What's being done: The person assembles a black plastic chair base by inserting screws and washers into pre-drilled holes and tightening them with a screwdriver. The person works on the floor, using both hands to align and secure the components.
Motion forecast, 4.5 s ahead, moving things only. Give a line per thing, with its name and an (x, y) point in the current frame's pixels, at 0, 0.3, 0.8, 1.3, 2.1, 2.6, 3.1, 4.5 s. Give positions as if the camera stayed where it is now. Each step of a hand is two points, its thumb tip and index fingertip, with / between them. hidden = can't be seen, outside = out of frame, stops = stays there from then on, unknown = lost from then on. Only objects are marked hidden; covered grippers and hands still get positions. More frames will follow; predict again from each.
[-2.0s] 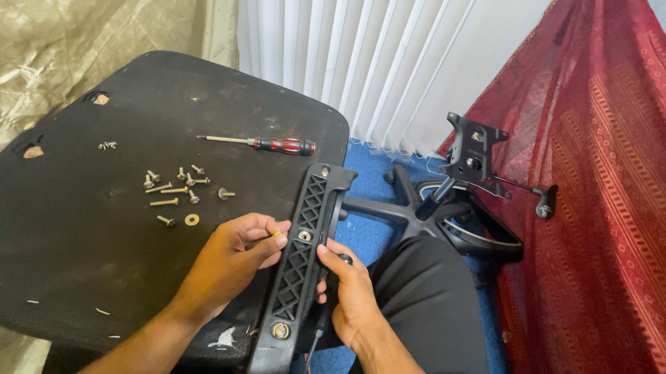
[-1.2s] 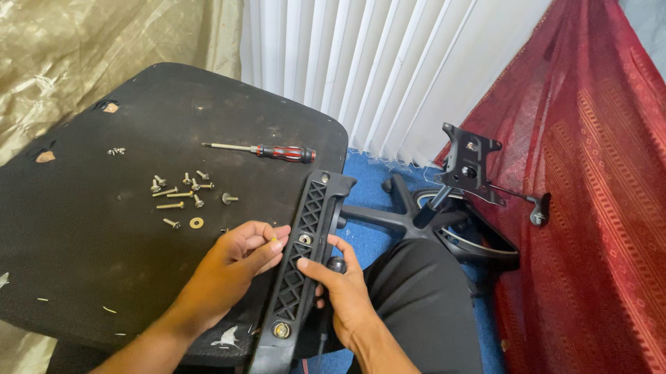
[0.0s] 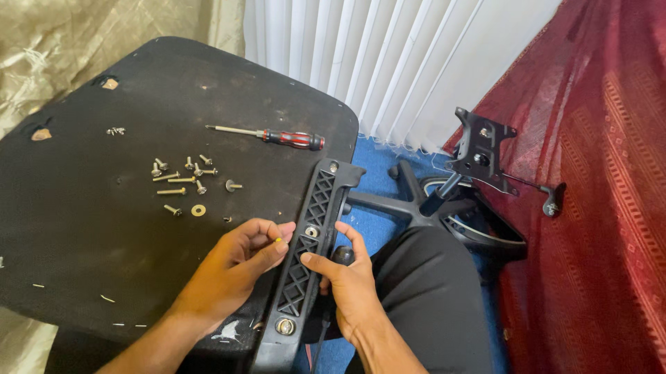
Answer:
small metal screw: (279, 240) (297, 223) (305, 228) (312, 232) (310, 233) (309, 233) hidden (309, 228)
left hand: (281, 246)/(284, 244) (296, 228)/(295, 216) (307, 237)/(318, 229) (308, 228)/(314, 224) (312, 238)/(316, 228) (305, 233)/(316, 228) (312, 240)/(320, 229) (307, 238)/(315, 223)

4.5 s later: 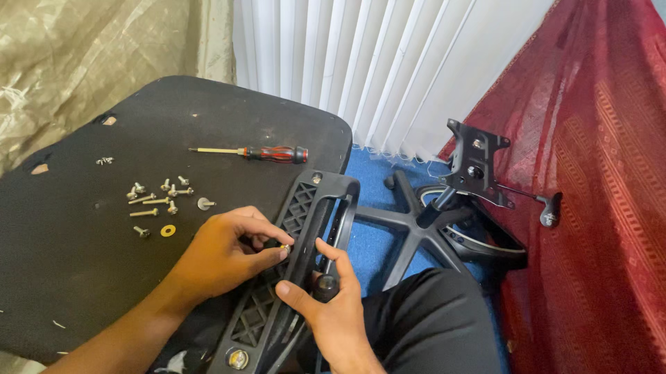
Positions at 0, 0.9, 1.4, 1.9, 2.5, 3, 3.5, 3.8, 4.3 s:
black-handled screwdriver: (325, 288) (351, 253) (371, 194) (336, 194) (321, 196) (328, 188) (323, 190) (302, 186) (298, 181)
right hand: (281, 285)/(310, 241) (350, 241)/(351, 203) (372, 161)/(384, 140) (344, 163)/(354, 144) (314, 165)/(329, 130) (318, 175)/(345, 124) (313, 184)/(332, 130) (308, 180)/(311, 108) (299, 174)/(305, 96)

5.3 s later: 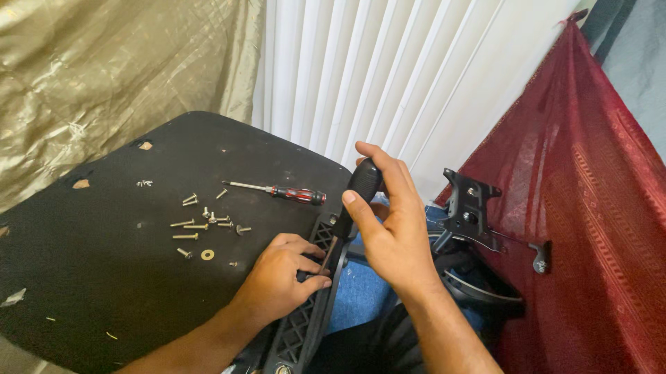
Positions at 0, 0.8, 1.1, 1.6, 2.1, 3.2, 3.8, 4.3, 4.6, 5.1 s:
black-handled screwdriver: (350, 211) (373, 223) (373, 223) (374, 228) (369, 224) (374, 226) (377, 225) (372, 223) (369, 222) (366, 221)
left hand: (325, 286)/(324, 275) (320, 287)/(319, 273) (319, 287)/(321, 271) (318, 285)/(320, 270) (317, 285)/(319, 271) (312, 283)/(317, 270) stops
right hand: (346, 196)/(358, 145) (376, 211)/(397, 167) (383, 211)/(399, 169) (373, 216)/(394, 175) (369, 210)/(385, 172) (381, 214)/(400, 176) (388, 212)/(400, 178) (372, 214)/(389, 174) (373, 225)/(383, 169) (375, 215)/(386, 165)

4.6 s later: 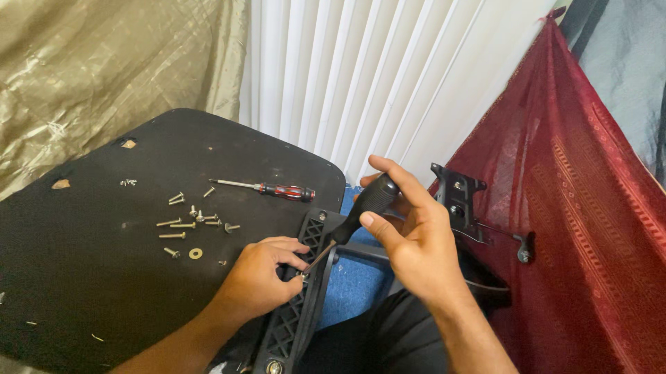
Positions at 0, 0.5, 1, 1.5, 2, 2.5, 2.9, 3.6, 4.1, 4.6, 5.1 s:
black-handled screwdriver: (356, 217) (353, 217) (357, 218) (358, 217) (359, 224) (363, 223) (363, 222) (369, 234) (358, 228) (363, 226) (365, 226)
right hand: (360, 220)/(370, 163) (362, 210)/(372, 160) (372, 213)/(382, 161) (370, 204)/(379, 159) (359, 206)/(382, 174) (366, 207)/(395, 169) (372, 213)/(398, 166) (371, 214)/(404, 179) (354, 217)/(380, 178) (369, 216)/(384, 173) (378, 216)/(387, 172)

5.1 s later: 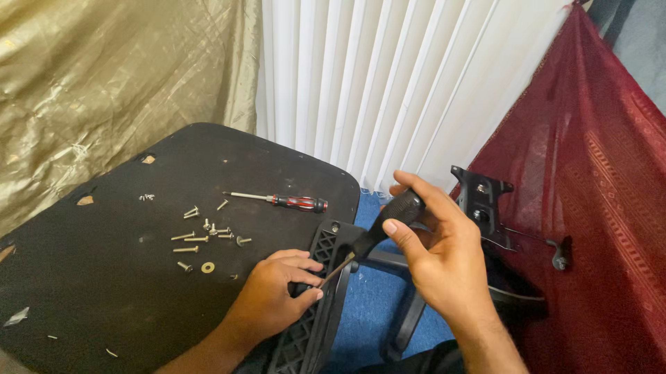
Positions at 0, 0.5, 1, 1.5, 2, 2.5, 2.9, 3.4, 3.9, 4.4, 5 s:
black-handled screwdriver: (375, 235) (376, 236) (372, 238) (378, 243) (372, 240) (373, 237) (371, 237) (366, 235) (363, 235) (356, 235) (358, 237)
right hand: (388, 225)/(397, 178) (395, 227)/(403, 176) (387, 219)/(410, 179) (395, 223)/(414, 187) (374, 221)/(394, 184) (378, 218)/(396, 178) (378, 220)/(391, 179) (372, 231)/(385, 178) (366, 233)/(381, 172) (367, 234)/(373, 168) (361, 232)/(370, 179)

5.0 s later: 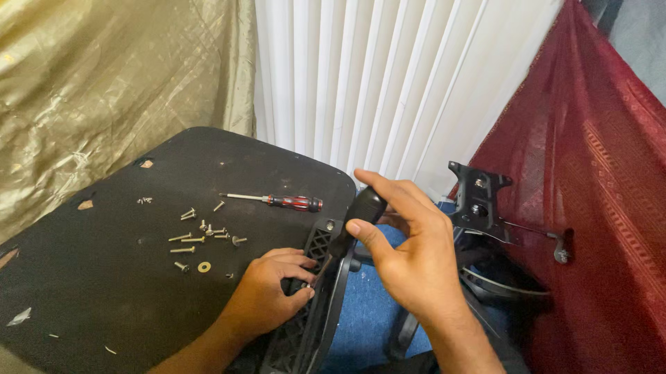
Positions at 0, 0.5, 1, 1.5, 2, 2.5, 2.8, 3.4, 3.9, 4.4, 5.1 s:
black-handled screwdriver: (349, 232) (352, 233) (345, 231) (352, 232) (355, 238) (349, 240) (346, 240) (356, 246) (352, 246) (350, 243) (348, 240)
right hand: (352, 227)/(359, 174) (362, 231)/(367, 172) (353, 224)/(355, 173) (360, 221)/(376, 166) (371, 224)/(380, 175) (356, 226)/(370, 180) (348, 229)/(362, 182) (359, 229)/(380, 188) (357, 238)/(371, 194) (361, 242)/(368, 187) (346, 236)/(362, 191)

